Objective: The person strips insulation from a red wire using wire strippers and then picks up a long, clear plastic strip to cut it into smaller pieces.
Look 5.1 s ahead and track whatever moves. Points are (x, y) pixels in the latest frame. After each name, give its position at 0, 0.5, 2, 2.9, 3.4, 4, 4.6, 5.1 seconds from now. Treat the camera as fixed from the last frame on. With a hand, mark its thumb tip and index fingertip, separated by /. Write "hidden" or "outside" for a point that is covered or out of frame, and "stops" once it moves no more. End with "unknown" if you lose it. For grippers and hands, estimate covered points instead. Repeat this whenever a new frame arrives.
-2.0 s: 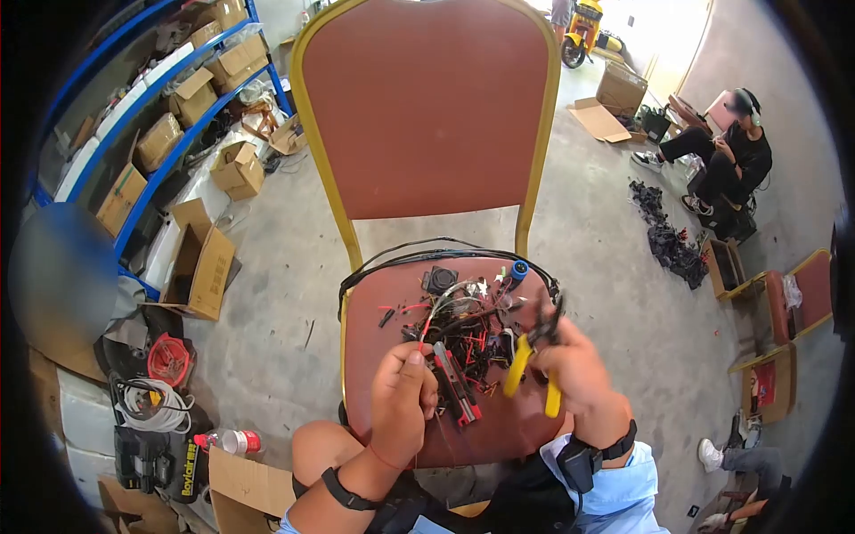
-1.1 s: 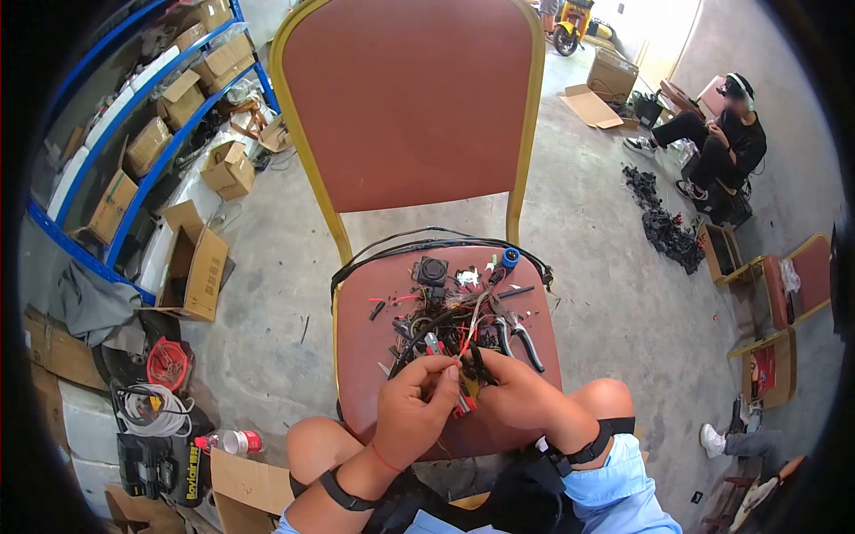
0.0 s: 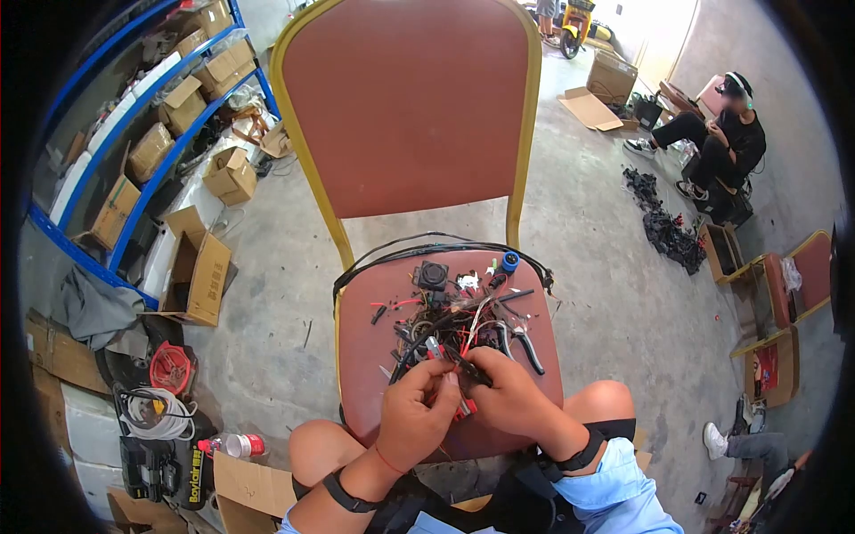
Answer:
red wire with silvery strands: (465, 351) (471, 353) (400, 531) outside (376, 425) (431, 353) (432, 343) (430, 344)
left hand: (452, 379)/(453, 371) (455, 382)/(461, 373) outside/(402, 532) outside (354, 448)/(391, 424) (423, 368)/(437, 353) (420, 353)/(433, 345) (419, 355)/(429, 349)
right hand: (468, 381)/(458, 363) (464, 379)/(459, 370) (441, 372)/(437, 371) (471, 390)/(446, 372) (475, 376)/(461, 344) (474, 380)/(455, 340) (467, 373)/(454, 346) (455, 362)/(439, 348)

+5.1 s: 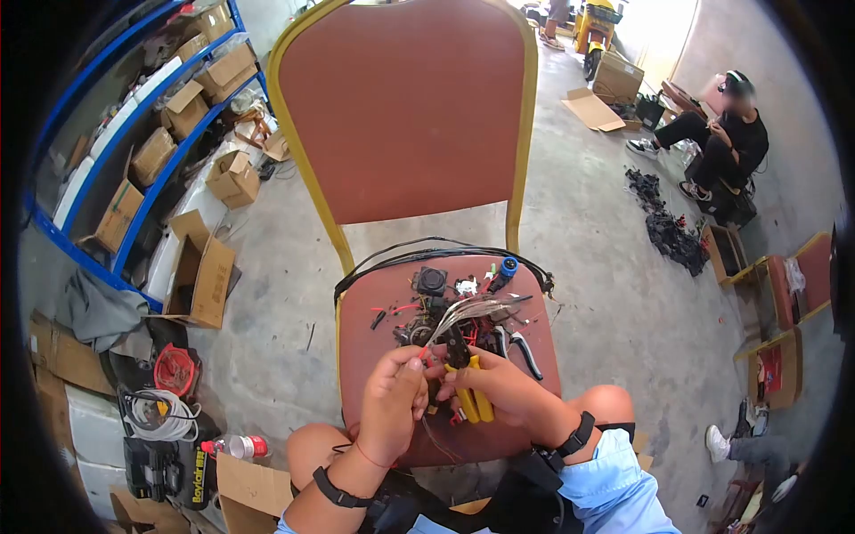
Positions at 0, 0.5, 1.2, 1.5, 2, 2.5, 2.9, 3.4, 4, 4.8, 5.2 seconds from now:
yellow-handled wire strippers: (465, 372) (486, 341) (517, 329) (483, 366) (462, 382) (457, 380) (461, 379) (458, 380) (456, 378) (464, 375) (464, 373)
red wire with silvery strands: (426, 351) (474, 383) (461, 367) (437, 355) (417, 349) (420, 352) (437, 355) stops
left hand: (415, 362)/(425, 356) (456, 392)/(463, 384) (452, 378)/(460, 371) (428, 366)/(437, 360) (415, 360)/(422, 360) (419, 359)/(422, 365) (433, 367)/(431, 370) (433, 368)/(430, 373) (431, 369)/(432, 375) (434, 377)/(440, 380) (434, 378)/(443, 379)
right hand: (450, 369)/(436, 354) (475, 341)/(455, 329) (507, 301)/(489, 320) (456, 373)/(447, 373) (459, 401)/(436, 387) (471, 404)/(447, 377) (474, 403)/(451, 365) (472, 397)/(443, 354) (468, 396)/(448, 361) (456, 387)/(449, 366) (447, 383)/(446, 366)

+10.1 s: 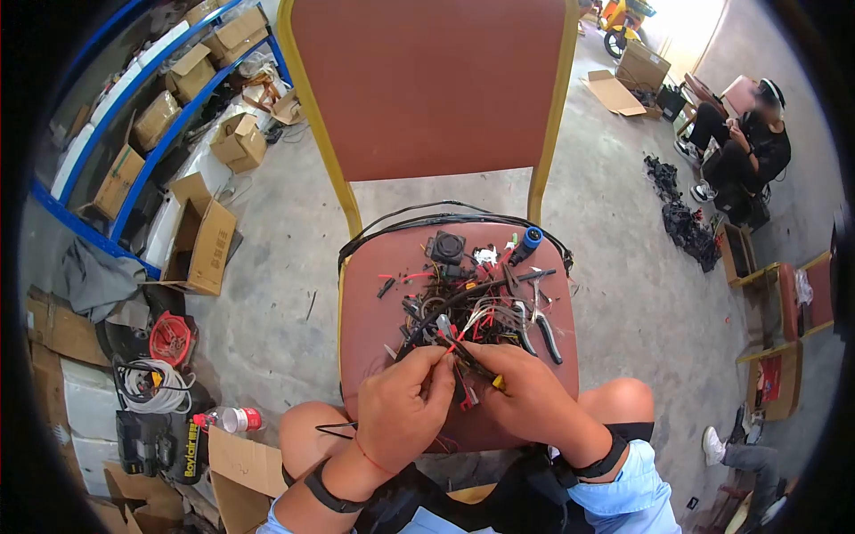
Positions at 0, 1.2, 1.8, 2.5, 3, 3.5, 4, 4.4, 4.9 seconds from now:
yellow-handled wire strippers: (478, 366) (480, 363) (477, 365) (478, 361) (488, 376) (469, 395) (465, 400) (470, 406) (467, 417)
red wire with silvery strands: (457, 339) (461, 337) (459, 335) (462, 333) (465, 352) (442, 381) (432, 409) (432, 428) (423, 458)
left hand: (447, 365)/(448, 356) (452, 358)/(450, 353) (451, 355)/(449, 350) (454, 356)/(452, 352) (450, 388)/(460, 371) (421, 415)/(434, 391) (423, 431)/(443, 405) (420, 455)/(447, 427) (421, 480)/(440, 443)
right hand: (477, 383)/(461, 344) (483, 379)/(468, 344) (476, 374)/(465, 344) (479, 376)/(469, 338) (482, 393)/(470, 351) (456, 407)/(445, 381) (441, 418)/(439, 389) (443, 409)/(439, 392) (443, 422)/(439, 402)

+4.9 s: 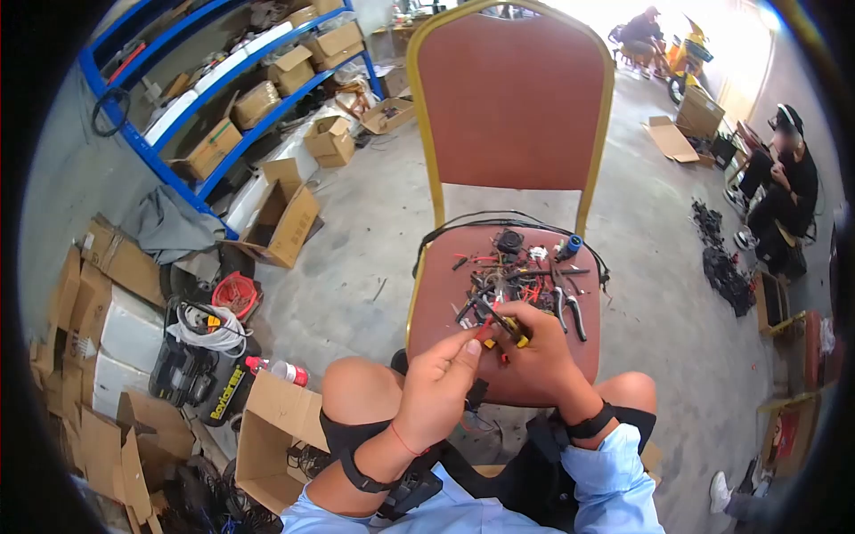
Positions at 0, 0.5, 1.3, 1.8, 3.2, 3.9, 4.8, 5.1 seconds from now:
yellow-handled wire strippers: (510, 328) (570, 290) (567, 286) (580, 284) (540, 299) (583, 280) (582, 268) (577, 270)
red wire with silvery strands: (480, 334) (472, 350) (447, 400) (298, 405) (465, 245) (480, 254) (517, 287) (519, 291)
left hand: (477, 345)/(492, 330) (455, 369)/(474, 352) (432, 412)/(448, 404) (281, 411)/(304, 404) (458, 258)/(475, 248) (473, 269)/(484, 257) (504, 300)/(513, 293) (508, 303)/(517, 297)
right hand: (493, 330)/(494, 314) (551, 292)/(545, 291) (556, 295)/(550, 290) (568, 280)/(560, 276) (532, 308)/(542, 278) (563, 283)/(564, 257) (568, 276)/(564, 235) (576, 278)/(565, 234)

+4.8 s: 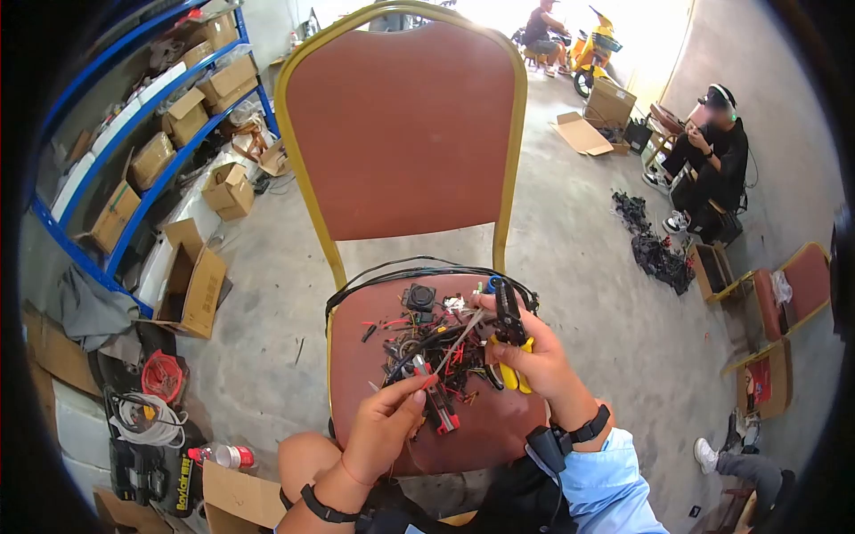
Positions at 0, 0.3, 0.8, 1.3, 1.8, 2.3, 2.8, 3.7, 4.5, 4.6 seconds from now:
yellow-handled wire strippers: (510, 340) (504, 341) (505, 331) (517, 320) (521, 320) (524, 320) (516, 342) (578, 314) (491, 370) (481, 374)
red wire with silvery strands: (434, 376) (438, 378) (425, 375) (411, 366) (405, 367) (407, 369) (424, 373) (405, 363) (396, 354) (391, 352)
left hand: (423, 394)/(432, 379) (428, 395)/(438, 381) (415, 390)/(425, 379) (397, 378)/(407, 370) (394, 378)/(403, 371) (396, 378)/(407, 372) (417, 386)/(428, 378) (399, 376)/(412, 369) (390, 371)/(406, 364) (386, 370)/(399, 369)
right hand: (494, 353)/(483, 304) (504, 347)/(483, 303) (510, 344)/(498, 288) (529, 338)/(518, 280) (532, 335)/(525, 284) (523, 329)/(529, 278) (510, 337)/(502, 299) (579, 295)/(567, 286) (479, 391)/(454, 358) (471, 398)/(447, 365)

